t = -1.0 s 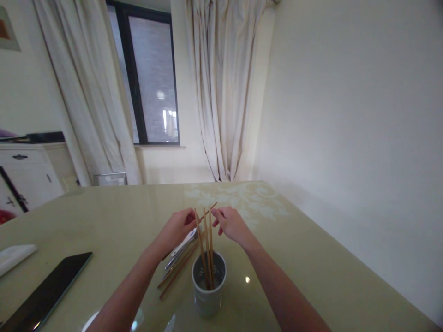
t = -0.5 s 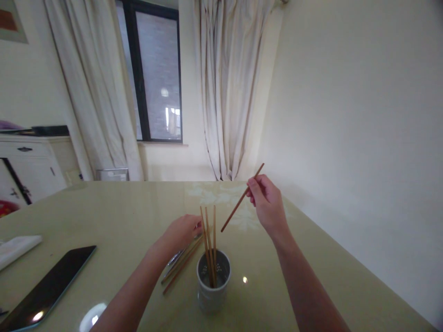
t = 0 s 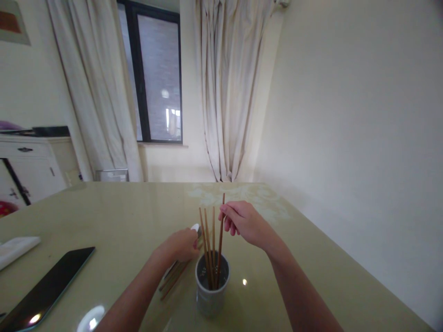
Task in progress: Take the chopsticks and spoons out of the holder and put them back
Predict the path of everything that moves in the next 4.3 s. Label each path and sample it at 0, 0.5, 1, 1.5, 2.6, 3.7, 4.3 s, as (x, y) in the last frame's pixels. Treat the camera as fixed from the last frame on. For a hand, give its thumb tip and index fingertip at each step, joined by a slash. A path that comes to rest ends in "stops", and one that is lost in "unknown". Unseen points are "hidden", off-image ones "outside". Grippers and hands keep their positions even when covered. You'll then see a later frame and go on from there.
perforated metal utensil holder: (212, 284) (212, 284) (209, 276) (207, 285) (220, 270) (219, 273) (219, 276)
bunch of wooden chopsticks: (209, 248) (209, 248) (210, 236) (225, 244) (242, 243) (219, 241) (218, 241)
wooden chopstick: (186, 239) (192, 204) (238, 219) (223, 222) hidden hidden hidden
right hand: (222, 205)/(221, 220) (228, 189)/(221, 188) (245, 185)/(243, 202) (225, 201)/(225, 213) (223, 241)/(226, 238) (215, 228)/(222, 227) (218, 224)/(218, 226)

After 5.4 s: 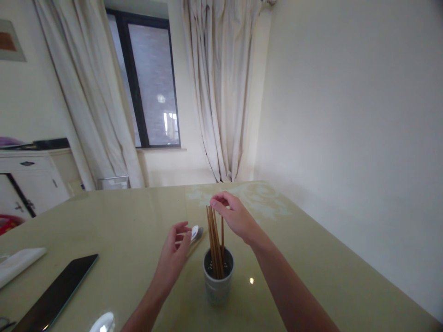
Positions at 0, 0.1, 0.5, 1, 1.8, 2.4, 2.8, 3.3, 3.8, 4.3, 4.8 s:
white ceramic spoon: (193, 232) (193, 232) (193, 232) (193, 232) (193, 232) (191, 237) (188, 224) (195, 206) (217, 233) (212, 258) (212, 264)
short metal spoon: hidden hidden hidden hidden hidden (186, 251) (186, 251) (186, 251) (186, 251) (187, 251) (190, 226)
wooden chopstick: (179, 264) (179, 264) (183, 256) (191, 231) (225, 216) (223, 242) hidden hidden hidden hidden hidden
left hand: (192, 229)/(191, 226) (195, 234)/(194, 236) (190, 248)/(191, 249) (193, 228)/(191, 232) (193, 224)/(192, 229) (189, 238)/(187, 239) (187, 222)/(185, 227) (201, 205)/(197, 209) (198, 221)/(195, 229) (192, 244)/(193, 244) (194, 222)/(193, 226)
right hand: (211, 200)/(211, 204) (213, 204)/(213, 203) (214, 207)/(218, 202) (212, 208)/(218, 204) (234, 182)/(237, 192) (224, 205)/(228, 220) (221, 209)/(227, 222) (220, 196)/(224, 208) (219, 208)/(221, 215) (212, 241)/(213, 246) (211, 234)/(213, 242)

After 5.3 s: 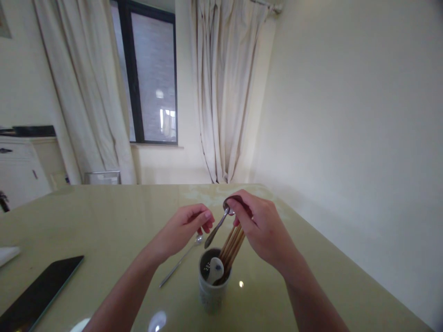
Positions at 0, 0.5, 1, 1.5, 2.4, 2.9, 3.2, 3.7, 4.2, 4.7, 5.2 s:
perforated metal utensil holder: (215, 280) (215, 280) (215, 280) (215, 280) (215, 280) (215, 280) (215, 280) (215, 279) (212, 275) (209, 275) (219, 256)
white ceramic spoon: (215, 270) (215, 270) (215, 270) (215, 270) (215, 270) (215, 270) (215, 270) (216, 267) (214, 265) (212, 265) (222, 246)
short metal spoon: (219, 223) (215, 239) (212, 247) (212, 245) (211, 248) (206, 245) (204, 249) (202, 250) (201, 244) (198, 246) (213, 228)
long metal spoon: (182, 259) (182, 259) (183, 257) (185, 247) (216, 235) (203, 251) (203, 261) (208, 257) (209, 248) (206, 245) (219, 230)
bunch of wooden chopsticks: (232, 247) (232, 247) (232, 247) (232, 247) (232, 247) (232, 247) (232, 247) (217, 247) (223, 240) (219, 236) (228, 225)
left hand: (215, 216)/(212, 228) (212, 246)/(217, 248) (190, 243)/(189, 243) (190, 235)/(188, 239) (212, 234)/(216, 237) (211, 234)/(217, 237) (212, 233)/(217, 234) (186, 228)/(189, 225) (207, 255)/(202, 244) (206, 255)/(201, 245) (197, 251)/(199, 244)
right hand: (229, 201)/(228, 211) (225, 211)/(223, 221) (213, 233)/(214, 241) (214, 229)/(215, 239) (225, 208)/(222, 212) (223, 233)/(221, 235) (241, 257)/(231, 244) (203, 287)/(222, 241) (197, 278)/(212, 250) (193, 282)/(209, 247) (210, 260)/(222, 240)

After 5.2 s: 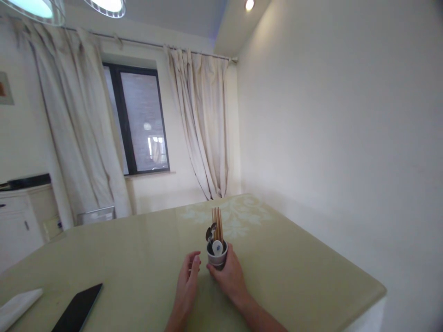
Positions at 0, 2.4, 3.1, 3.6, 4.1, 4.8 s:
perforated metal utensil holder: (217, 258) (251, 233) (243, 236) (207, 273) (209, 283) (213, 288)
white ceramic spoon: (217, 248) (251, 222) (242, 226) (207, 263) (208, 270) (212, 276)
short metal spoon: (209, 236) (245, 213) (237, 217) (197, 250) (199, 254) (202, 260)
long metal spoon: (213, 234) (249, 213) (241, 215) (201, 246) (202, 250) (207, 255)
bunch of wooden chopsticks: (218, 228) (254, 210) (246, 212) (207, 238) (208, 244) (212, 248)
left hand: (198, 255)/(200, 253) (222, 282)/(215, 299) (198, 261)/(203, 263) (190, 251)/(200, 248) unknown
right hand: (211, 265)/(219, 246) (206, 275)/(196, 266) (236, 237)/(244, 226) (201, 293)/(208, 242) (220, 271)/(213, 241) (217, 228)/(212, 234)

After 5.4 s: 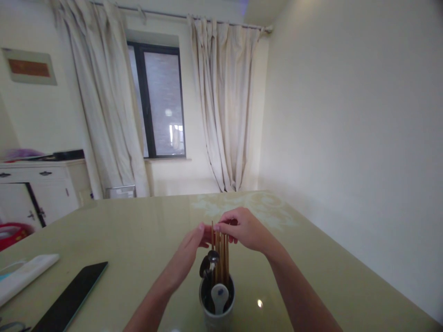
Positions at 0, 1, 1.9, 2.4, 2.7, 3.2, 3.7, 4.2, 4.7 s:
long metal spoon: (211, 267) (211, 267) (211, 267) (211, 267) (211, 267) (211, 267) (227, 265) (230, 268) (232, 272)
bunch of wooden chopsticks: (221, 258) (221, 260) (203, 223) (178, 208) (177, 239) outside (176, 272) (182, 261) (184, 261)
left hand: (206, 225)/(218, 235) (233, 238)/(234, 245) (197, 197)/(201, 200) (169, 187)/(176, 184) (180, 213)/(185, 208) (184, 291)/(188, 284) (191, 254)/(187, 258) (190, 253)/(188, 248) (189, 258)/(188, 245)
right hand: (213, 227)/(220, 236) (220, 227)/(220, 230) (205, 226)/(202, 220) (200, 238)/(204, 251) (201, 268)/(207, 297) outside/(225, 301) (219, 255)/(221, 257) (224, 258)/(226, 268) (231, 254)/(227, 267)

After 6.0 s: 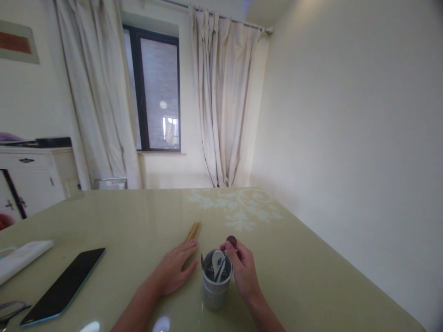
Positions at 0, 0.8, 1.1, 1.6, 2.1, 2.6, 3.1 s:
short metal spoon: (204, 266) (204, 266) (204, 266) (204, 266) (206, 262) (211, 223) (190, 205)
long metal spoon: (224, 261) (228, 228) (205, 207) (176, 230) (170, 247) (173, 251) (176, 246)
left hand: (196, 263)/(200, 247) (189, 230)/(194, 229) (209, 201)/(211, 207) (187, 225)/(184, 233) (180, 233)/(181, 231) (185, 226)/(184, 227) (197, 204)/(195, 211)
right hand: (227, 241)/(221, 250) (238, 203)/(230, 206) (209, 200)/(207, 199) (214, 257)/(189, 258) (210, 252)/(202, 266) (222, 204)/(217, 205) (218, 216)/(221, 209)

